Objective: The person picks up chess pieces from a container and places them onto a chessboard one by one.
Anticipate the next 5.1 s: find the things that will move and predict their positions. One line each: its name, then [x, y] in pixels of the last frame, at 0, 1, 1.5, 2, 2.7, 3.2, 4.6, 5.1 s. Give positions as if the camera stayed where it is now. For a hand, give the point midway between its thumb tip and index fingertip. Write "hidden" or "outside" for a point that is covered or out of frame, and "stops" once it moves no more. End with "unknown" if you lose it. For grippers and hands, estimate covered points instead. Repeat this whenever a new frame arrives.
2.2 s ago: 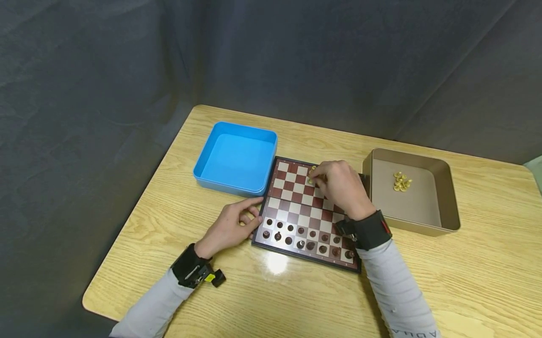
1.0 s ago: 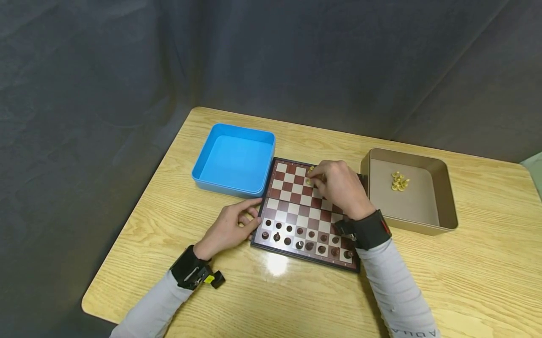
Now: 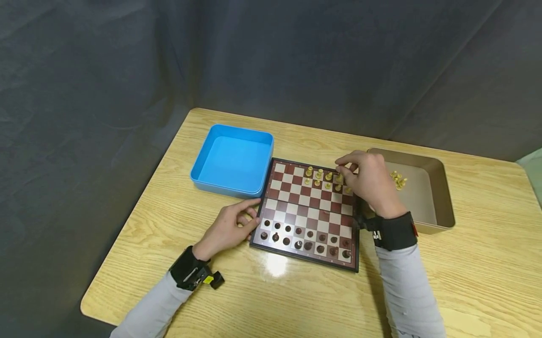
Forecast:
gold chess bishop: hidden hidden hidden hidden hidden hidden [389, 171] [354, 160]

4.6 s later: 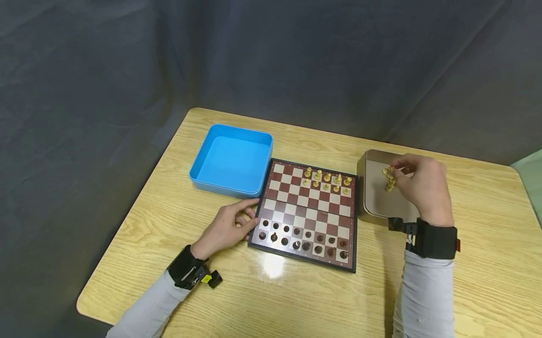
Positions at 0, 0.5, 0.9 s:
gold chess bishop: [387, 173] [352, 161] hidden
right hand: [398, 169] [363, 157] unknown

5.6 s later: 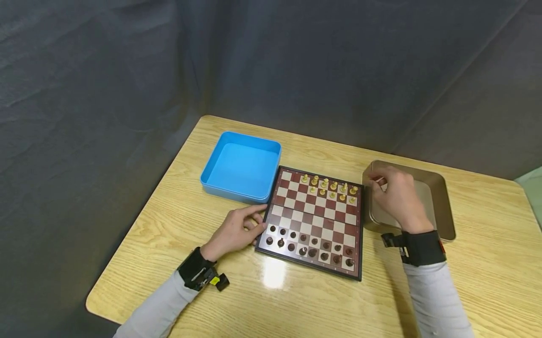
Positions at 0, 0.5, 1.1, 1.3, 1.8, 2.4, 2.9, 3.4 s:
gold chess pawn: hidden hidden hidden hidden hidden [395, 188] [387, 182] hidden
right hand: [377, 180] [395, 189] [399, 196] [400, 199] [401, 200] [403, 195] [397, 180] unknown

